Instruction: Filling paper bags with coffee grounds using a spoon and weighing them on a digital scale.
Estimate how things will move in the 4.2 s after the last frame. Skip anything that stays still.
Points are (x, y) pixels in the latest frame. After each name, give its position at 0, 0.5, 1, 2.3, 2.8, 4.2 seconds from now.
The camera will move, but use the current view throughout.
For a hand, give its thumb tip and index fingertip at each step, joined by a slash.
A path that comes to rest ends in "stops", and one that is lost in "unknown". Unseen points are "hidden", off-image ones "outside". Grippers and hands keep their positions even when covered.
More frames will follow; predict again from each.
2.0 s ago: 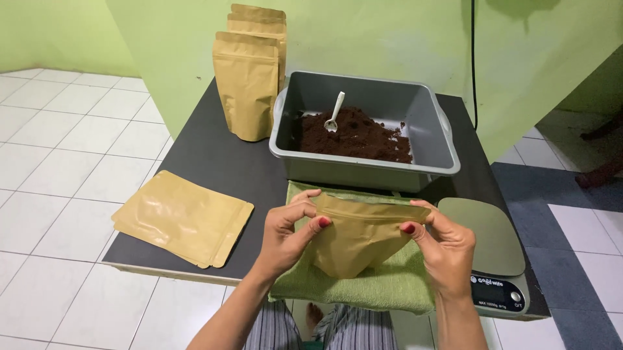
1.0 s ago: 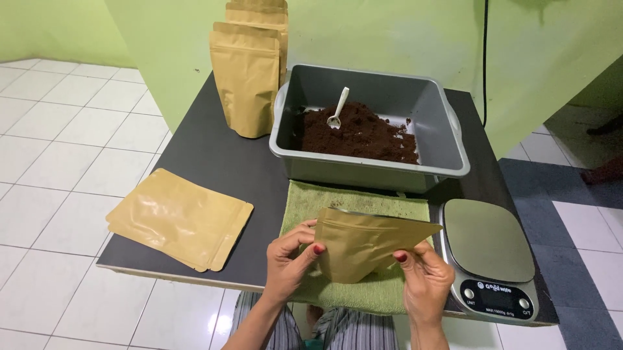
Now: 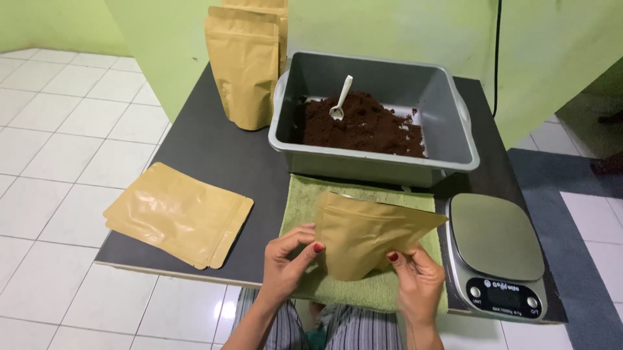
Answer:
filled brown paper pouch: (366, 233) (277, 177) (230, 89) (238, 91) stops
empty brown paper pouch: (181, 214) (181, 214) (181, 214) (181, 214) (183, 203) (305, 226)
left hand: (323, 249)/(325, 246) (232, 189)/(234, 183) (197, 98)/(197, 98) (200, 153)/(199, 138) (240, 236)/(219, 212) (340, 272)/(343, 266)
right hand: (387, 256)/(388, 251) (383, 259)/(380, 249) (382, 255)/(378, 247) (382, 256)/(377, 250) (374, 256)/(373, 250) (382, 286)/(386, 274)

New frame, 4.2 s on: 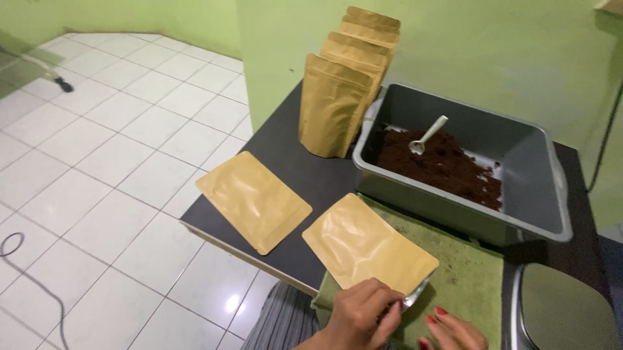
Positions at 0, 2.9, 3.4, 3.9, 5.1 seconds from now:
empty brown paper pouch: (368, 248) (411, 287) (406, 291) (417, 297) (435, 272)
left hand: (394, 305)/(399, 300) (342, 229)/(348, 247) (332, 234)/(340, 252) (347, 234)/(342, 252) (350, 252)/(348, 263)

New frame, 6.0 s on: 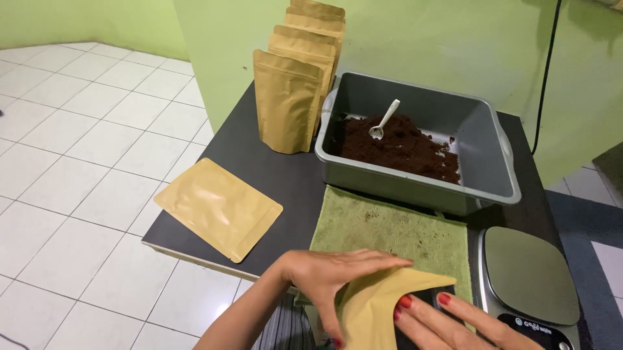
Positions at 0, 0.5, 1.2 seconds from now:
empty brown paper pouch: (380, 306) (421, 272) (419, 250)
left hand: (336, 340)/(404, 257) (375, 295)/(369, 236) (346, 244)/(341, 230)
right hand: (432, 337)/(400, 313) (483, 292)/(473, 291) (478, 288)/(480, 267)

